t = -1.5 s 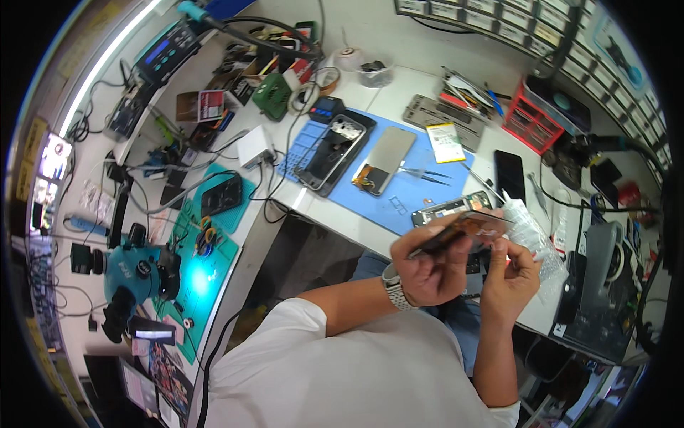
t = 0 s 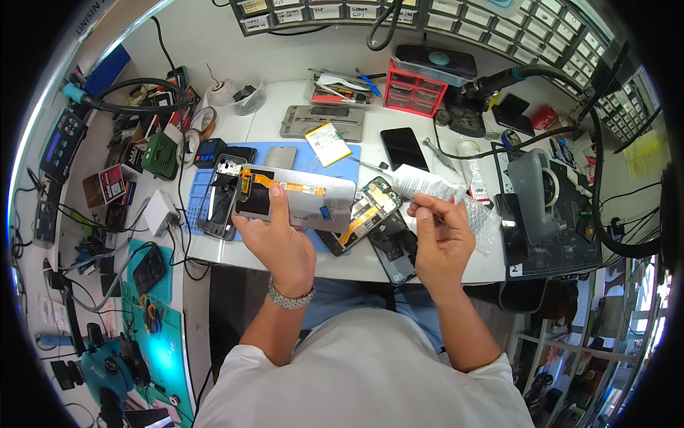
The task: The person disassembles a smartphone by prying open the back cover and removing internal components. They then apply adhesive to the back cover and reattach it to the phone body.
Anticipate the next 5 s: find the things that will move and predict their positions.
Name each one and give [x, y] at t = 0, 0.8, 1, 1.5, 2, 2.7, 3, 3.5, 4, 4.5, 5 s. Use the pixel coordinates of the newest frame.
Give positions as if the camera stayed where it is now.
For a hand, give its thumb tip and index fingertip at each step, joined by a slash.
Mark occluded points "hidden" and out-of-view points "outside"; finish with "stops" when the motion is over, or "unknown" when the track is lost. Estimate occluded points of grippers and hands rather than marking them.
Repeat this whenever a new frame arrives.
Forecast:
phone display panel with orange flex cable: [295, 199] [314, 220] [323, 233] [332, 241] [317, 228] [332, 248] [338, 252] [333, 249] [324, 238] [334, 212] [305, 215]
white adhesive tube: [423, 185] [403, 198] [400, 196] [399, 195] [397, 195] [398, 197] [398, 197] [398, 196] [395, 194] [391, 188] [404, 192]
left hand: [273, 188]/[252, 181] [306, 221]/[259, 215] [323, 235]/[271, 225] [346, 247]/[295, 218] [312, 233]/[262, 225] [338, 251]/[283, 224] [353, 263]/[313, 228] [337, 253]/[297, 231] [314, 240]/[258, 217] [341, 223]/[304, 194] [325, 223]/[261, 207]
right hand: [421, 210]/[420, 195] [375, 222]/[376, 214] [375, 221]/[378, 218] [379, 220]/[382, 225] [381, 225]/[382, 227] [385, 232]/[389, 227] [385, 233]/[392, 228] [383, 228]/[392, 227] [384, 226]/[386, 226] [389, 225]/[387, 230] [382, 223]/[380, 218]

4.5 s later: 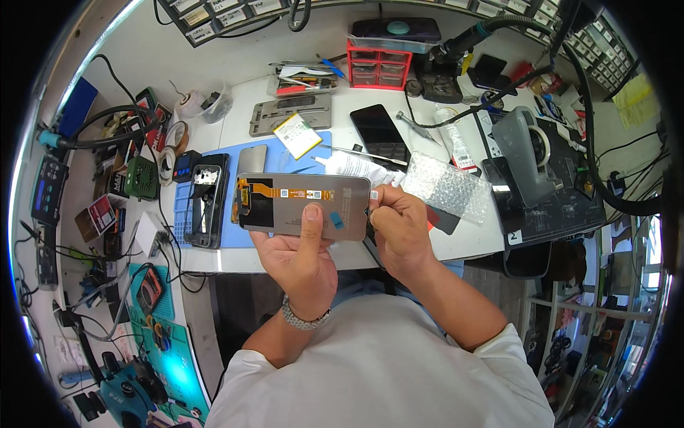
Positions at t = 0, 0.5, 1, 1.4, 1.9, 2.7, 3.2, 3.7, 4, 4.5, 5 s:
phone display panel with orange flex cable: [305, 205] [275, 213] [296, 240] [295, 241] [273, 189] stops
white adhesive tube: [361, 170] [377, 172] [373, 174] [384, 168] [398, 198] [392, 211] [393, 210] [392, 213] [389, 219] [394, 210] [389, 222]
left hand: [311, 215]/[272, 192] [296, 218]/[231, 213] [325, 233]/[259, 220] [315, 228]/[251, 220] [281, 192]/[249, 181] [287, 193]/[258, 179] [288, 195]/[257, 178] [290, 194]/[250, 182] [286, 195]/[253, 179] [292, 196]/[248, 184] [286, 197]/[247, 185]
right hand: [365, 209]/[363, 215] [359, 209]/[356, 203] [358, 206]/[359, 207] [372, 193]/[371, 198] [403, 207]/[424, 177] [398, 220]/[403, 200] [399, 217]/[402, 198] [395, 219]/[403, 202] [391, 225]/[400, 208] [396, 218]/[404, 201] [393, 226]/[398, 210]

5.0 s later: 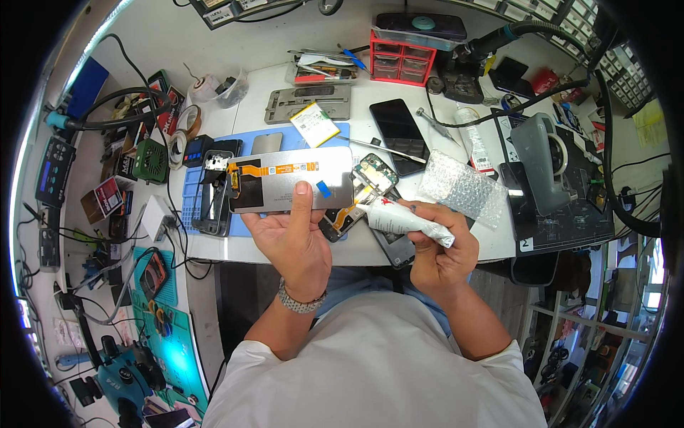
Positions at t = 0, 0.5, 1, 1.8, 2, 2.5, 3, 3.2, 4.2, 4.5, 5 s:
phone display panel with orange flex cable: [292, 181] [288, 184] [288, 185] [292, 186] [288, 185] [289, 185] [289, 185] [291, 186] [296, 192] stops
white adhesive tube: [406, 220] [400, 224] [401, 223] [411, 213] [407, 219] [409, 222] [410, 220] [411, 217] [420, 203] [428, 199] [430, 201]
left hand: [302, 188]/[261, 173] [302, 190]/[254, 175] [299, 193]/[252, 175] [302, 195]/[260, 176] [298, 195]/[254, 175] [297, 195]/[257, 173] [297, 194]/[260, 174] [298, 197]/[260, 175] [306, 203]/[262, 177] stops
right hand: [410, 225]/[417, 209] [404, 231]/[408, 212] [402, 229]/[414, 212] [416, 219]/[423, 203] [409, 226]/[419, 207] [411, 229]/[423, 209] [412, 228]/[422, 209] [413, 227]/[423, 206] [422, 213]/[434, 193] [429, 209]/[440, 189] [431, 210]/[442, 191]

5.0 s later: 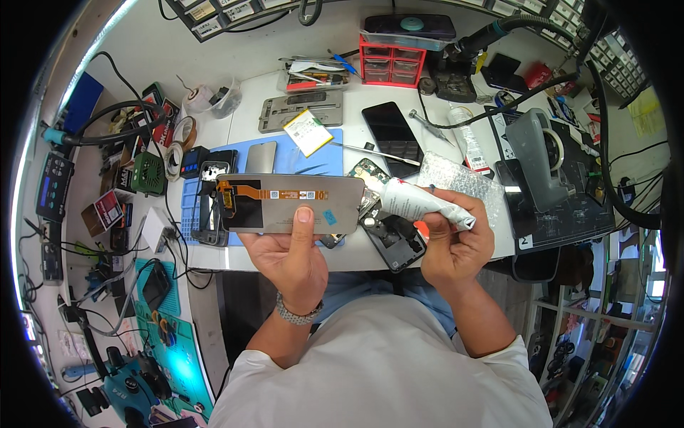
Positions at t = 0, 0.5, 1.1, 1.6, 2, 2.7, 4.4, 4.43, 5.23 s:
phone display panel with orange flex cable: [291, 204] [295, 204] [309, 202] [344, 214] [347, 217] [347, 218] [330, 202] [332, 197] [316, 212]
white adhesive tube: [423, 204] [420, 206] [420, 208] [431, 189] [433, 184] [433, 185] [455, 201] [457, 195] [433, 200]
left hand: [298, 216]/[258, 190] [307, 218]/[288, 199] [328, 220]/[308, 201] [362, 237]/[350, 213] [363, 237]/[353, 217] [364, 239]/[354, 221] [341, 218]/[325, 196] [339, 219]/[322, 197] [286, 212]/[280, 196]
right hand: [425, 213]/[436, 193] [425, 213]/[433, 194] [425, 212]/[429, 194] [439, 192]/[439, 174] [443, 191]/[443, 168] [441, 193]/[445, 169] [465, 211]/[466, 190] [468, 207]/[468, 187] [439, 206]/[442, 189]

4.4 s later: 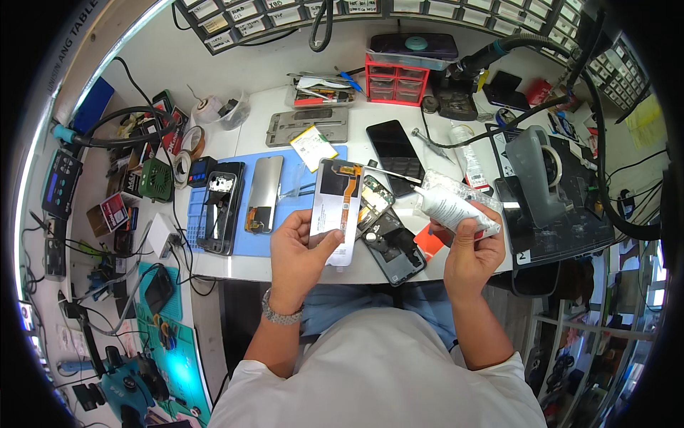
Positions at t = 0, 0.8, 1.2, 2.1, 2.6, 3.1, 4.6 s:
phone display panel with orange flex cable: [336, 212] [320, 225] [322, 225] [322, 225] [322, 224] [321, 223] [315, 219]
white adhesive tube: [455, 212] [432, 216] [430, 215] [429, 218] [428, 218] [426, 224] [423, 236]
left hand: [341, 233]/[326, 212] [291, 225]/[286, 209] [293, 227]/[286, 209] [291, 226]/[286, 212] [293, 227]/[287, 213] [290, 227]/[283, 210] [283, 223]/[278, 209]
right hand: [465, 223]/[467, 204] [438, 222]/[441, 206] [435, 219]/[437, 205] [430, 225]/[439, 211] [429, 225]/[439, 209] [427, 230]/[437, 215] [424, 240]/[435, 225]

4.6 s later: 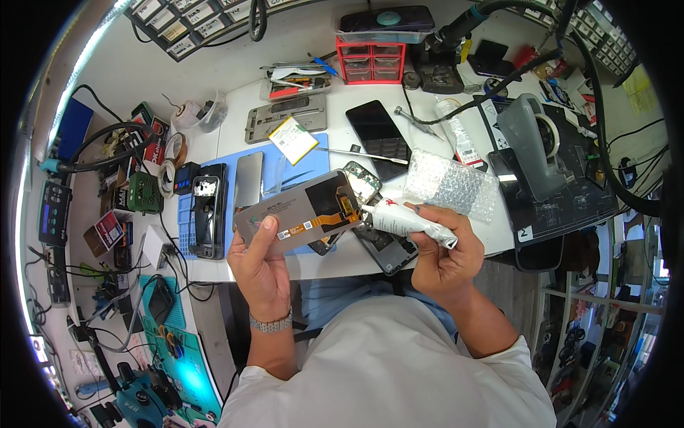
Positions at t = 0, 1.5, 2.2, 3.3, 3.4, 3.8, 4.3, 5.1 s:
phone display panel with orange flex cable: [298, 214] [302, 229] [319, 233] [335, 240] [334, 241] [327, 236] [308, 227] [301, 213]
white adhesive tube: [410, 223] [421, 208] [411, 211] [391, 217] [392, 217] [398, 218] [411, 216] [437, 209]
left hand: [265, 222]/[259, 209] [279, 235]/[265, 220] [311, 230]/[301, 215] [333, 239]/[325, 222] [331, 240]/[323, 222] [319, 236]/[310, 216] [288, 222]/[282, 208] [268, 206]/[263, 193]
right hand: [413, 227]/[423, 210] [424, 213]/[431, 197] [419, 220]/[418, 199] [397, 221]/[397, 200] [398, 221]/[397, 201] [402, 217]/[401, 202] [415, 213]/[415, 202] [446, 223]/[452, 200]

